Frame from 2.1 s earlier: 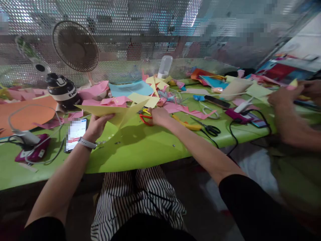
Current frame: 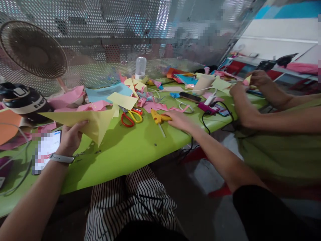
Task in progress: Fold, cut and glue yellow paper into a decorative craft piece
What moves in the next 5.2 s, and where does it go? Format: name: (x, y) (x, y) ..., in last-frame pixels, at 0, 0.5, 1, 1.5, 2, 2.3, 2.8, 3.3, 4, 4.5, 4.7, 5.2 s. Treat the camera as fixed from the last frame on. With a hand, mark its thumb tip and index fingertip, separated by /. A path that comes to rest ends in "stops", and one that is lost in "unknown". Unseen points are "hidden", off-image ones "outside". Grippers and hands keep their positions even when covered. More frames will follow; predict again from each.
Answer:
folded yellow paper triangle: (90, 122) (92, 124) (96, 125) (111, 139) (112, 137) (112, 136) (113, 135) (112, 136) (111, 138) (110, 135) stops
left hand: (90, 122)/(80, 116) (90, 122)/(83, 118) (92, 127)/(88, 123) (106, 161)/(107, 144) (110, 153)/(112, 148) (109, 151)/(111, 151) (107, 146)/(107, 149) (106, 147)/(102, 152) (98, 147)/(99, 138) (129, 164)/(119, 139) stops
right hand: (169, 121)/(161, 116) (164, 113)/(161, 110) (112, 126)/(111, 126) (128, 141)/(125, 142) (123, 145)/(122, 144) (122, 145)/(123, 145) (121, 142)/(124, 142) stops

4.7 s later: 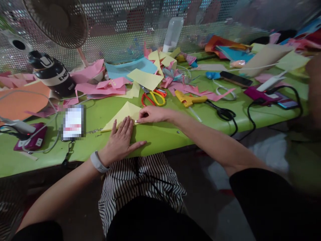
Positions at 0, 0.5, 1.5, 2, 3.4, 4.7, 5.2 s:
left hand: (144, 144)/(136, 119) (144, 144)/(136, 119) (143, 140)/(137, 119) (142, 141)/(137, 119) (144, 146)/(138, 123) (121, 124)/(114, 126) (121, 126)/(115, 128)
right hand: (137, 124)/(142, 123) (138, 123)/(142, 123) (154, 118)/(158, 119) (162, 116)/(165, 117) (135, 141)/(136, 122) (133, 139)/(137, 119) (149, 138)/(154, 119)

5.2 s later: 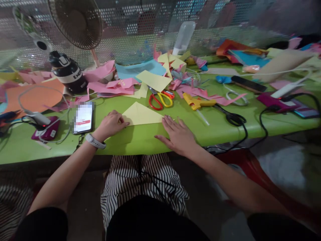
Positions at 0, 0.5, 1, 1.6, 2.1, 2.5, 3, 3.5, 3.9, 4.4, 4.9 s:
left hand: (128, 123)/(122, 125) (117, 125)/(112, 127) (143, 130)/(139, 116) (151, 139)/(131, 119) (142, 142)/(128, 120) (139, 141)/(130, 121) (138, 142)/(125, 119) (125, 141)/(111, 123) (135, 124)/(129, 127) (136, 127)/(129, 126) (139, 124)/(129, 125)
right hand: (155, 136)/(161, 119) (156, 138)/(160, 119) (156, 137)/(161, 120) (158, 137)/(161, 120) (162, 133)/(167, 118) (129, 138)/(130, 122) (155, 134)/(159, 118) (162, 130)/(167, 118) (134, 123)/(142, 126) (135, 126)/(145, 125) (168, 120)/(179, 121)

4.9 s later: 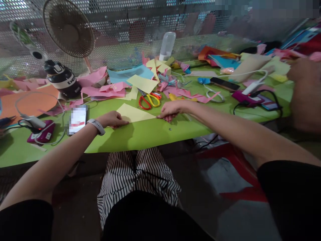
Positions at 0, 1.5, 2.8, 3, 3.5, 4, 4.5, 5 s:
left hand: (130, 124)/(121, 125) (104, 128)/(102, 128) (124, 123)/(123, 123) (125, 123)/(123, 123) (124, 118)/(123, 121) (133, 124)/(134, 115) (141, 131)/(135, 115) (139, 131)/(137, 116)
right hand: (157, 119)/(166, 119) (135, 123)/(144, 122) (141, 119)/(138, 121) (142, 118)/(139, 120) (138, 117)/(140, 117) (138, 118)/(141, 117) (139, 118)/(142, 119) (152, 117)/(157, 118)

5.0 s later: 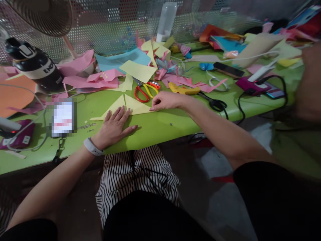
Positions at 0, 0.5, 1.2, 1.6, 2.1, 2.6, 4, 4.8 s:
folded yellow paper triangle: (126, 105) (126, 105) (125, 104) (125, 105) (126, 104) (126, 104) (127, 110) (126, 112)
left hand: (136, 128)/(132, 110) (137, 127)/(132, 110) (143, 129)/(136, 109) (143, 129)/(136, 110) (143, 128)/(136, 109) (142, 128)/(139, 111) (120, 119)/(120, 120) (113, 122)/(112, 122)
right hand: (150, 111)/(155, 112) (145, 107)/(151, 108) (140, 112)/(144, 112) (145, 112)/(150, 112) (154, 111)/(159, 111) (151, 114)/(157, 112) (136, 116)/(140, 117) (136, 119)/(142, 118)

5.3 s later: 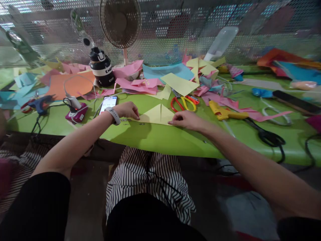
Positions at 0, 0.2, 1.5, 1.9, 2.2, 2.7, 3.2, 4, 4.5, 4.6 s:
folded yellow paper triangle: (159, 115) (159, 115) (166, 109) (166, 102) (164, 109) (161, 121) (162, 127) (155, 122) stops
left hand: (139, 120)/(137, 119) (136, 120)/(135, 119) (163, 108)/(163, 100) (165, 103)/(160, 104) (164, 103)/(156, 108) (165, 113)/(160, 116) (167, 112)/(157, 119) (161, 111)/(152, 119) (162, 109)/(152, 117) (162, 109)/(153, 117)
right hand: (168, 124)/(174, 124) (168, 124)/(175, 125) (170, 103)/(171, 104) (172, 103)/(171, 103) (171, 101)/(170, 105) (174, 106)/(173, 110) (172, 111)/(173, 113) (193, 108)/(192, 111) (196, 105)/(194, 104) (194, 105)/(193, 105)

